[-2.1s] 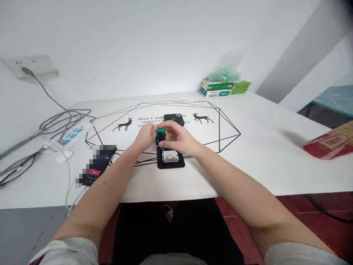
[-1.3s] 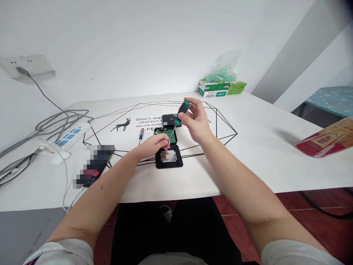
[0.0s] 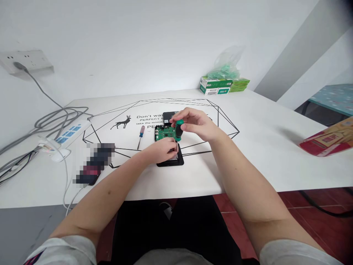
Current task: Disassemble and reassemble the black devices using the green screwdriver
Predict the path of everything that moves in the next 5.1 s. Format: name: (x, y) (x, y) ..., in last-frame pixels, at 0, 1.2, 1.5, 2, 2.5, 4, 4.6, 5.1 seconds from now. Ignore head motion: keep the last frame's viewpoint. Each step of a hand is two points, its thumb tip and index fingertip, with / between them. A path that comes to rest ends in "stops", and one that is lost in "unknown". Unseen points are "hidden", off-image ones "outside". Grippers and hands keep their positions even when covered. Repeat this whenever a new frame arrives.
left hand: (176, 152)/(175, 155) (164, 142)/(166, 143) (163, 141)/(164, 141) (162, 141)/(162, 140) (168, 149)/(167, 140) (168, 148)/(167, 143) (163, 163)/(166, 137) (163, 163)/(166, 136)
right hand: (179, 129)/(177, 122) (175, 125)/(181, 119) (179, 122)/(177, 119) (174, 130)/(180, 119) (176, 123)/(176, 120) (175, 122)/(180, 120) (177, 123)/(173, 124) (170, 123)/(179, 122)

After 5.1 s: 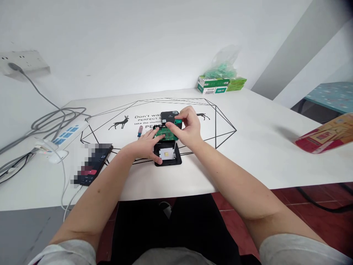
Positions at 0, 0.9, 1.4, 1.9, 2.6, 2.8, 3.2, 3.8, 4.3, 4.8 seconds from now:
green and black screwdriver: (178, 129) (175, 131) (176, 129) (192, 123) (185, 127) (185, 127) (185, 127) (185, 127) (185, 127) hidden
black device cover with label: (168, 155) (168, 155) (168, 154) (170, 154) (164, 128) (170, 122) (169, 133) (167, 137) stops
black device base with green circuit board: (165, 133) (165, 133) (165, 133) (165, 133) (164, 135) (164, 135) (164, 140) hidden hidden hidden
left hand: (161, 163)/(164, 136) (169, 159)/(170, 149) (169, 159)/(166, 156) (171, 157)/(170, 153) unknown
right hand: (167, 123)/(176, 121) (174, 124)/(179, 125) (172, 123)/(176, 123) (186, 117)/(185, 114) (163, 145)/(156, 117) (167, 138)/(164, 114) (171, 147)/(163, 127) (169, 151)/(160, 133) (169, 153)/(160, 133) (169, 145)/(163, 128)

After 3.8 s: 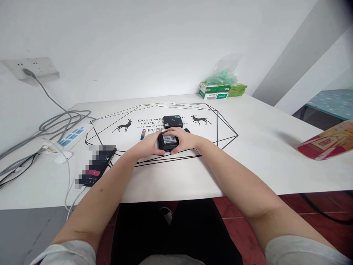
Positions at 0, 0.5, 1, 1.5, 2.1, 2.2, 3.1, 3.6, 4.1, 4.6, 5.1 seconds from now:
green and black screwdriver: (188, 131) (188, 131) hidden hidden hidden hidden hidden (178, 122) (173, 126) (177, 124) (179, 124)
left hand: (167, 153)/(166, 133) (165, 153)/(164, 133) (165, 148)/(164, 135) (164, 148)/(162, 136) (162, 145)/(162, 137) (153, 134)/(155, 132) (151, 135)/(153, 134) (170, 149)/(169, 137) (147, 136)/(153, 131) (151, 135)/(157, 134) (154, 137)/(160, 139)
right hand: (171, 155)/(162, 136) (171, 156)/(163, 137) (171, 148)/(166, 131) (176, 146)/(171, 133) stops

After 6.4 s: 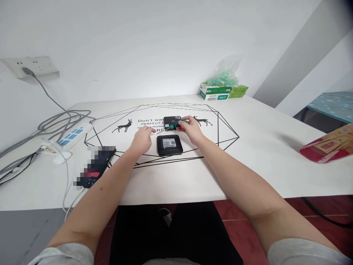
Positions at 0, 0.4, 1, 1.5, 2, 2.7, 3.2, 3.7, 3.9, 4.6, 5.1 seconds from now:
green and black screwdriver: (175, 125) (171, 128) (173, 127) (177, 129) (175, 130) (179, 126) (180, 125) (181, 125) (181, 124) (167, 130) (168, 128)
left hand: (147, 136)/(156, 133) (144, 135)/(151, 132) (145, 135)/(152, 132) (158, 138)/(160, 136) (162, 142)/(163, 139) (166, 156)/(163, 130) (165, 157)/(163, 131) (165, 157)/(162, 130) (165, 159)/(162, 130) (145, 132)/(145, 121) (145, 133)/(148, 123)
right hand: (178, 122)/(182, 120) (170, 129)/(175, 125) (175, 124)/(178, 122) (178, 124)/(180, 122) (175, 125)/(178, 124) (181, 120)/(183, 120) (181, 120)/(184, 120) (182, 119)/(185, 120) (182, 119)/(185, 119) (168, 132)/(169, 128) (170, 129)/(171, 126)

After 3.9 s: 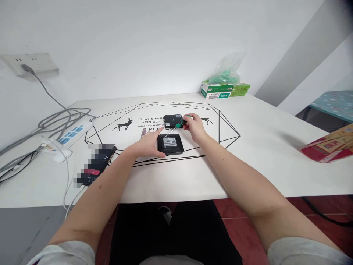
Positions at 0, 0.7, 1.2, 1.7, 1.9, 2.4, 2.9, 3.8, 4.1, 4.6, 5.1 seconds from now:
green and black screwdriver: (181, 123) (167, 129) (168, 127) (178, 121) (187, 120) (190, 121) (190, 121) (193, 119) (191, 117) (187, 117) (184, 118)
left hand: (165, 157)/(162, 128) (145, 131)/(145, 119) (145, 131)/(148, 121) (149, 132)/(152, 123) (161, 138)/(161, 129) (176, 154)/(174, 136) (175, 155)/(174, 136) (171, 154)/(169, 133) (171, 157)/(168, 133) (169, 159)/(162, 132) (172, 159)/(162, 133)
right hand: (183, 117)/(186, 118) (168, 131)/(169, 126) (170, 128)/(171, 124) (181, 118)/(183, 117) (191, 115)/(191, 113) (194, 118)/(192, 115) (194, 118)/(192, 115) (196, 115)/(198, 112) (194, 113)/(197, 109) (185, 114)/(188, 106) (182, 116)/(184, 108)

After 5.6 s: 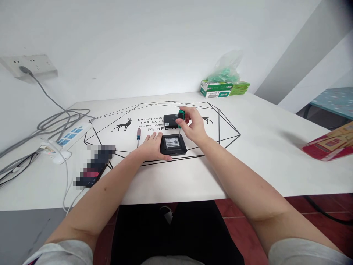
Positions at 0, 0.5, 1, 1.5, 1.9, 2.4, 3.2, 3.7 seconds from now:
right hand: (178, 118)/(178, 110) (179, 116)/(184, 111) (182, 115)/(181, 110) (185, 113)/(183, 111) (178, 117)/(182, 112) (187, 112)/(180, 111) (178, 117)/(181, 112) (178, 118)/(181, 113)

